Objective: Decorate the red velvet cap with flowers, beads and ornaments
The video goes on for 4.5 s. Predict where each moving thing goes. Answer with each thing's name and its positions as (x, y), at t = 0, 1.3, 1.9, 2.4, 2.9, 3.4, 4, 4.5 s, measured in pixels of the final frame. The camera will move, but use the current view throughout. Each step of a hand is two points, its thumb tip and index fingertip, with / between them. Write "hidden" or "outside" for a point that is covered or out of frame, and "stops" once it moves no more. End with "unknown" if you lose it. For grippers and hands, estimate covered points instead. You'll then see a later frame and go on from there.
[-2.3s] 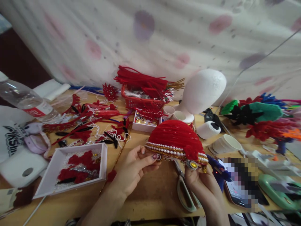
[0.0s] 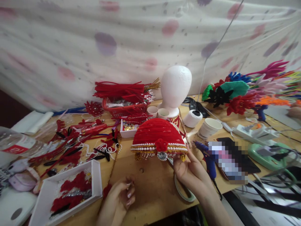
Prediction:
red velvet cap with pearl trim: (159, 139) (144, 137) (150, 150) (151, 160) stops
round gold gem ornament: (183, 158) hidden hidden hidden (126, 127) hidden hidden outside
left hand: (133, 182)/(131, 180) (119, 153)/(115, 162) (125, 158)/(120, 169) unknown
right hand: (182, 147)/(178, 143) (198, 162)/(191, 171) (184, 163)/(178, 156) (173, 170)/(171, 155) (178, 175)/(172, 158) (179, 177)/(171, 160) (193, 193)/(188, 214) outside

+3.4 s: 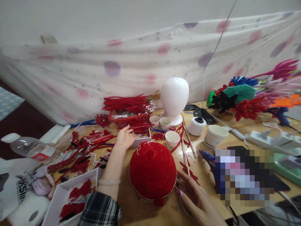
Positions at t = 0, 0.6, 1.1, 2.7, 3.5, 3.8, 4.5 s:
left hand: (129, 124)/(133, 125) (163, 186)/(166, 175) outside outside unknown
right hand: (180, 189)/(173, 171) (189, 205)/outside outside outside outside outside outside

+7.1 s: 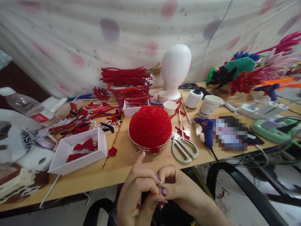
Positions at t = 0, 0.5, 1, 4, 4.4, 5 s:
red velvet cap with pearl trim: (150, 128) (150, 128) (150, 128) (150, 128) (150, 128) (149, 118)
round gold gem ornament: (159, 189) (153, 181) hidden (118, 137) (129, 156) (141, 134)
left hand: (162, 195)/(160, 197) (149, 186)/(156, 193) (121, 159)/(118, 164) (119, 138)/(119, 139) (133, 155)/(130, 155) (140, 137)/(138, 135)
right hand: (161, 196)/(160, 192) (155, 182)/(158, 186) (173, 132)/(174, 124) (174, 127)/(176, 123) (175, 154)/(173, 152) (161, 134)/(161, 136)

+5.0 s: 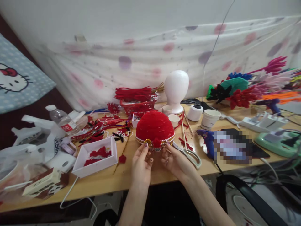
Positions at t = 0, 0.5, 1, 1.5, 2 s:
round gold gem ornament: (148, 143) (152, 136) (151, 139) (149, 141) (152, 139)
left hand: (147, 146)/(146, 144) (151, 140)/(150, 137) (151, 142)/(147, 139) (148, 144)/(145, 141) (142, 153)/(138, 147)

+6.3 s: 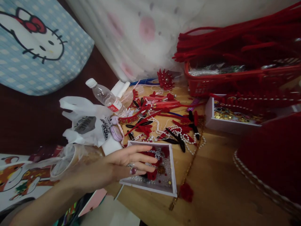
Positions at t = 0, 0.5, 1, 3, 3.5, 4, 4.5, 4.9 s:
round silver rhinestone ornament: (158, 154) (161, 162) outside hidden hidden outside hidden hidden
round silver rhinestone ornament: hidden hidden hidden hidden hidden (140, 130) hidden outside
left hand: (138, 170)/(153, 150) (151, 170)/(154, 161) (205, 225)/(221, 224) (133, 133)/(133, 128) (140, 131)/(140, 127) (138, 133)/(145, 126) unknown

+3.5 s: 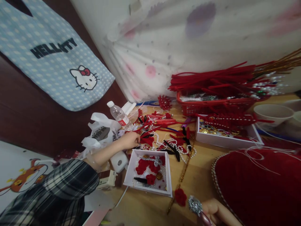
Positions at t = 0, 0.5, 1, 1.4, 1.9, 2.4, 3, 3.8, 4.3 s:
round silver rhinestone ornament: hidden (209, 222) hidden hidden outside outside outside outside outside
round silver rhinestone ornament: hidden (143, 136) outside outside outside outside outside outside outside
left hand: (142, 143)/(142, 140) (141, 138)/(146, 134) outside outside outside outside outside outside outside

